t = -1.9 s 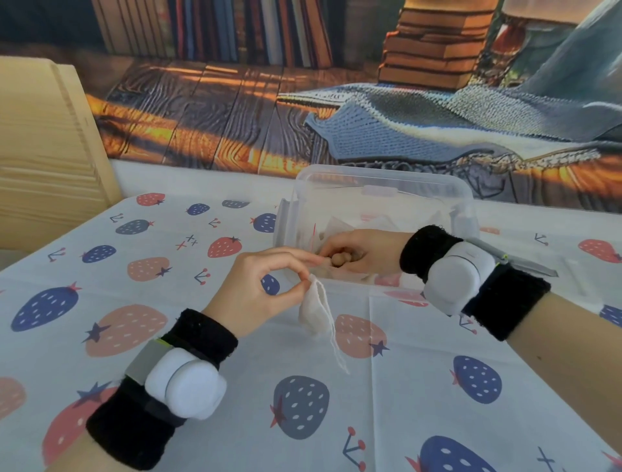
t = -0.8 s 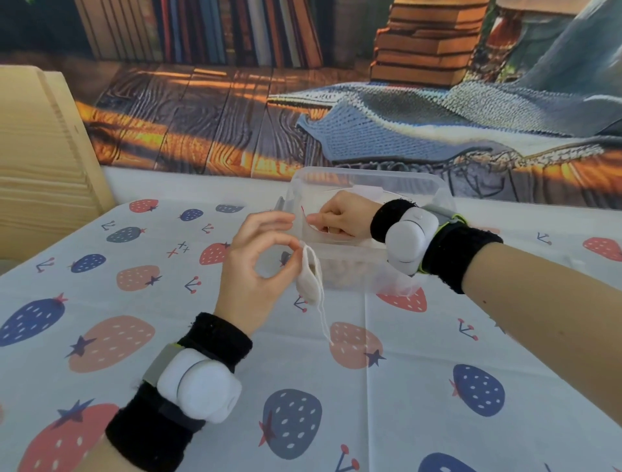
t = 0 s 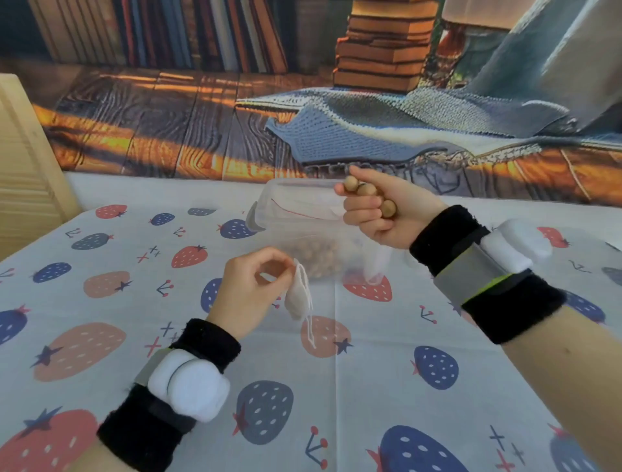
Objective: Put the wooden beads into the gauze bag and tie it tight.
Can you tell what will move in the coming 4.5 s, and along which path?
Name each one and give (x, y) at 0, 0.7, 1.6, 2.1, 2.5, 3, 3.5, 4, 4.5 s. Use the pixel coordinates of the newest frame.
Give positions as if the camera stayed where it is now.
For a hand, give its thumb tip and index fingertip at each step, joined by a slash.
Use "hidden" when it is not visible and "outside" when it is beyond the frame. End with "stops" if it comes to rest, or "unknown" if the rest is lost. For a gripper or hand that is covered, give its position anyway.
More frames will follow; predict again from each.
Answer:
small white gauze drawstring bag: (297, 294) (336, 293) (342, 300) (339, 296) (345, 290) (333, 295) (333, 297) (336, 308) (339, 306)
handful of round wooden beads: (368, 194) (395, 302) (376, 295) (386, 303) (382, 299) (386, 300) (401, 298) (385, 299) (389, 299)
left hand: (293, 270)/(296, 273) (324, 278)/(322, 282) (333, 286)/(333, 288) (327, 283)/(326, 286) (331, 300)/(332, 290) (336, 323)/(330, 289) (330, 323)/(331, 293) (330, 324)/(332, 293) (328, 323)/(326, 281)
right hand: (347, 169)/(341, 190) (383, 271)/(375, 276) (357, 284)/(349, 272) (359, 284)/(351, 273) (358, 288)/(363, 296) (359, 287)/(359, 295) (391, 283)/(395, 289) (350, 296)/(353, 287) (375, 285)/(366, 289)

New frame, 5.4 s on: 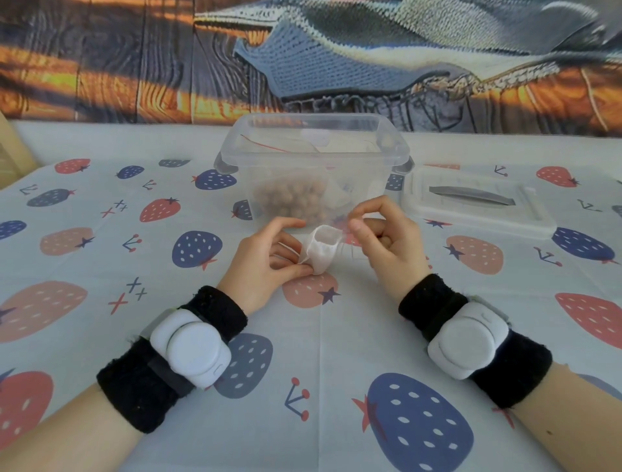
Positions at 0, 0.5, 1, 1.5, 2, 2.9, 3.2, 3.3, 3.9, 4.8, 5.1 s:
handful of round wooden beads: (385, 240) (374, 248) (390, 244) (379, 241) (364, 247) (369, 250) (372, 248) (373, 247) (380, 243) (376, 247) (375, 248)
left hand: (313, 270)/(307, 225) (314, 269)/(308, 225) (312, 270)/(307, 224) (313, 269)/(307, 225) (315, 269)/(310, 226) (313, 265)/(308, 223) (321, 279)/(312, 225) (317, 275)/(310, 226) (304, 245)/(316, 237) (311, 254)/(318, 242) (315, 260)/(324, 247)
right hand: (348, 216)/(354, 224) (334, 231)/(326, 220) (366, 227)/(376, 230) (369, 221)/(380, 235) (325, 246)/(326, 213) (335, 241)/(334, 236) (331, 250)/(331, 237) (332, 248)/(337, 240) (339, 231)/(347, 237) (329, 246)/(353, 225) (329, 254)/(353, 233)

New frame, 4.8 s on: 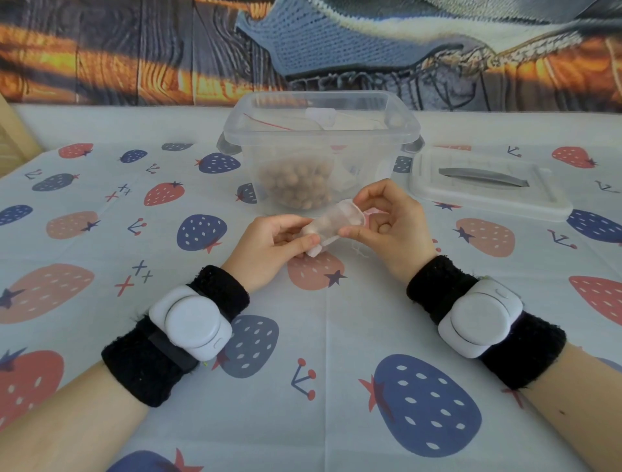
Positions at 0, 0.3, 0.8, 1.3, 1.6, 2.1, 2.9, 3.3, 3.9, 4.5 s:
small white gauze drawstring bag: (331, 226) (332, 234) (335, 231) (334, 233) (331, 236) (331, 235) (327, 227) (330, 220) (307, 205) (334, 234)
left hand: (317, 237)/(324, 224) (320, 242)/(330, 229) (316, 237)/(321, 230) (323, 235)/(324, 220) (324, 255)/(323, 224) (323, 249)/(324, 224) (328, 250)/(323, 226) (319, 250)/(329, 229) (305, 234)/(323, 220) (327, 254)/(330, 226)
right hand: (335, 228)/(360, 206) (335, 236)/(359, 214) (335, 236)/(368, 216) (338, 230)/(370, 218) (342, 230)/(368, 226) (334, 234)/(349, 224) (344, 218)/(361, 214) (388, 201)/(389, 206) (382, 201)/(376, 210) (384, 181)/(376, 205)

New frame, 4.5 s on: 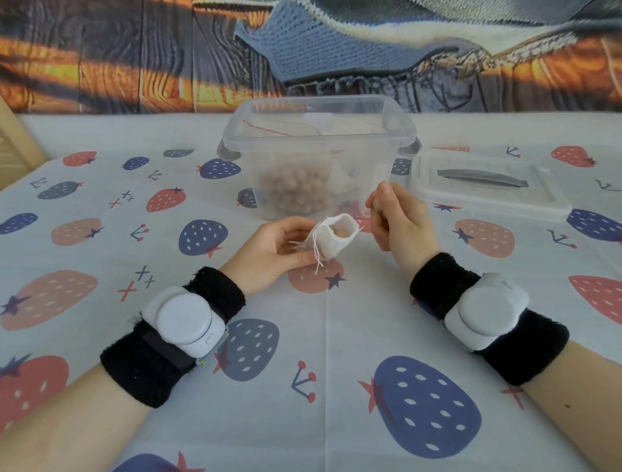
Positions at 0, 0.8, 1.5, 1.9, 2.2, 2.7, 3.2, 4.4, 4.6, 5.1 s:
small white gauze drawstring bag: (332, 237) (321, 230) (328, 233) (326, 228) (328, 229) (330, 236) (334, 236) (322, 233) stops
handful of round wooden beads: hidden hidden hidden hidden hidden hidden hidden (386, 221) (387, 219) (338, 220)
left hand: (326, 257)/(328, 229) (318, 249)/(326, 229) (326, 250)/(324, 215) (327, 260)/(311, 219) (329, 256)/(313, 224) (327, 260)/(323, 235) (321, 252)/(320, 224) stops
right hand: (381, 184)/(374, 208) (334, 217)/(321, 204) (342, 220)/(340, 230) (332, 225)/(336, 219) (341, 218)/(337, 219) (340, 222)/(335, 224) (340, 223)/(339, 227) (383, 216)/(381, 204) (389, 198)/(382, 197) (332, 223)/(349, 209)

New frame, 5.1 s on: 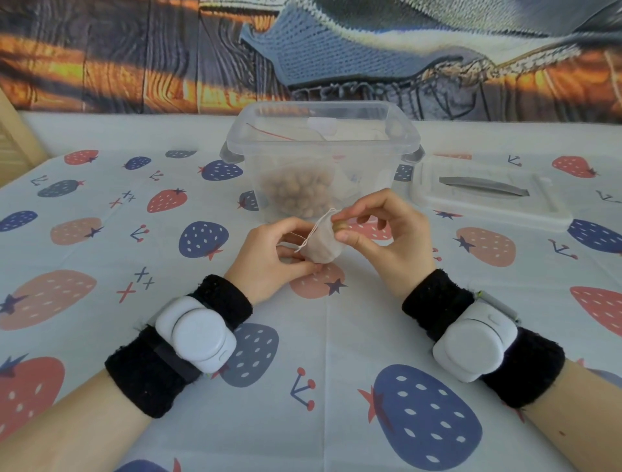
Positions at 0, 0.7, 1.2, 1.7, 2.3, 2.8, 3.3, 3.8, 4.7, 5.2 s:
small white gauze drawstring bag: (322, 239) (324, 240) (321, 237) (322, 234) (338, 243) (328, 246) (314, 235) (253, 214) (258, 227) (261, 228)
left hand: (322, 268)/(322, 234) (319, 265)/(321, 235) (324, 255)/(319, 228) (311, 238)/(317, 223) (330, 261)/(331, 233) (325, 267)/(331, 238) (314, 258)/(314, 223) (262, 238)/(253, 206) (266, 251)/(254, 219) (266, 249)/(255, 216)
right hand: (334, 230)/(352, 215) (340, 234)/(332, 218) (339, 227)/(334, 217) (332, 240)/(336, 223) (348, 223)/(351, 231) (333, 236)/(336, 229) (381, 186)/(360, 180) (302, 141)/(287, 144) (297, 192)/(278, 198) (278, 199)/(260, 203)

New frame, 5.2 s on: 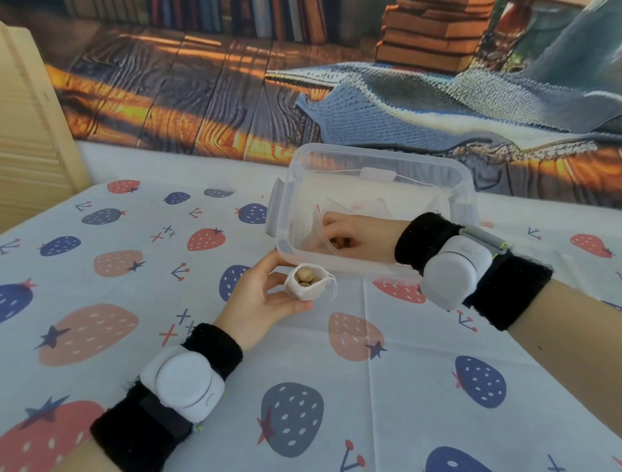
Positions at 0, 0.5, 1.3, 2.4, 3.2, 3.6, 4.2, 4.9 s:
small white gauze drawstring bag: (308, 282) (308, 281) (307, 273) (324, 306) (336, 305) (337, 315) (333, 309) (341, 317)
handful of round wooden beads: (342, 241) (337, 236) hidden (375, 311) (395, 319) (396, 314) (396, 308) (393, 313)
left hand: (311, 304)/(304, 271) (311, 303)/(304, 271) (311, 296)/(305, 262) (324, 330)/(328, 290) (328, 328)/(326, 288) (328, 333)/(333, 294) (320, 331)/(325, 284) (328, 339)/(333, 289)
right hand: (323, 254)/(305, 256) (324, 241)/(325, 251) (322, 204)/(320, 214) (355, 302)/(344, 280) (353, 305)/(349, 290) (356, 307)/(352, 302) (389, 277)/(380, 298) (352, 308)/(355, 296)

